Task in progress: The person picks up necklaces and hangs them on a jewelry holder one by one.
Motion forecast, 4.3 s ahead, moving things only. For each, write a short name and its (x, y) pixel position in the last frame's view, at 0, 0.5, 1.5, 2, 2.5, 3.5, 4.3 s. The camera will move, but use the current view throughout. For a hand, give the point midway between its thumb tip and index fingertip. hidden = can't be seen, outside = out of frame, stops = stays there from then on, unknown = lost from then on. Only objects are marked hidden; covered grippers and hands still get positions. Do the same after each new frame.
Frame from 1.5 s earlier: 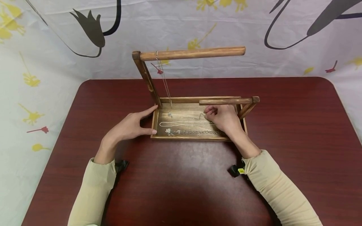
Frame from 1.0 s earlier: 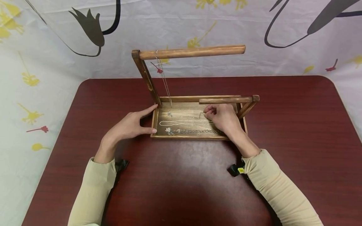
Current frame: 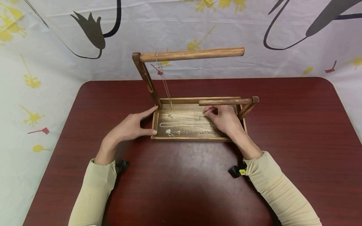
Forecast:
right hand: (209, 112) (211, 111) (209, 112) (207, 114) (207, 114) (204, 120) (206, 111)

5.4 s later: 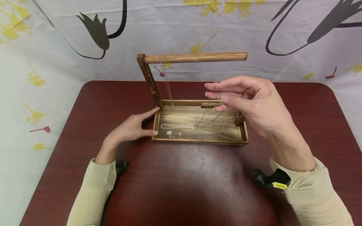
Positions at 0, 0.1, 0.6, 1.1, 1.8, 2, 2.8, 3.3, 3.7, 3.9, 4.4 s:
thin silver pendant necklace: (209, 112) (211, 112) (222, 109) (231, 106) (259, 106) (264, 105) (279, 103) (282, 98) (278, 90) (275, 87) (267, 81)
right hand: (220, 93) (222, 92) (234, 90) (249, 86) (281, 86) (288, 84) (315, 77) (320, 67) (313, 61) (307, 59) (294, 54)

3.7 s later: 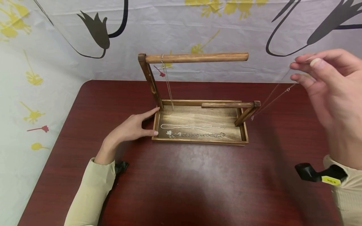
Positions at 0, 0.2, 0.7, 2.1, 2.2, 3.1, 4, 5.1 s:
thin silver pendant necklace: (279, 90) (275, 88) (268, 82) (233, 78) (230, 77) (211, 75) (195, 77) (176, 78)
right hand: (313, 62) (308, 60) (295, 55) (249, 44) (247, 44) (221, 50) (201, 49) (173, 52)

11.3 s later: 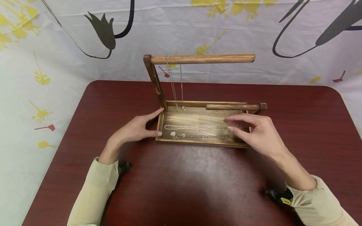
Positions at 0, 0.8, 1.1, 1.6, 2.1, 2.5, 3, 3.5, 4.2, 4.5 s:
right hand: (231, 125) (227, 125) (225, 125) (223, 125) (222, 125) stops

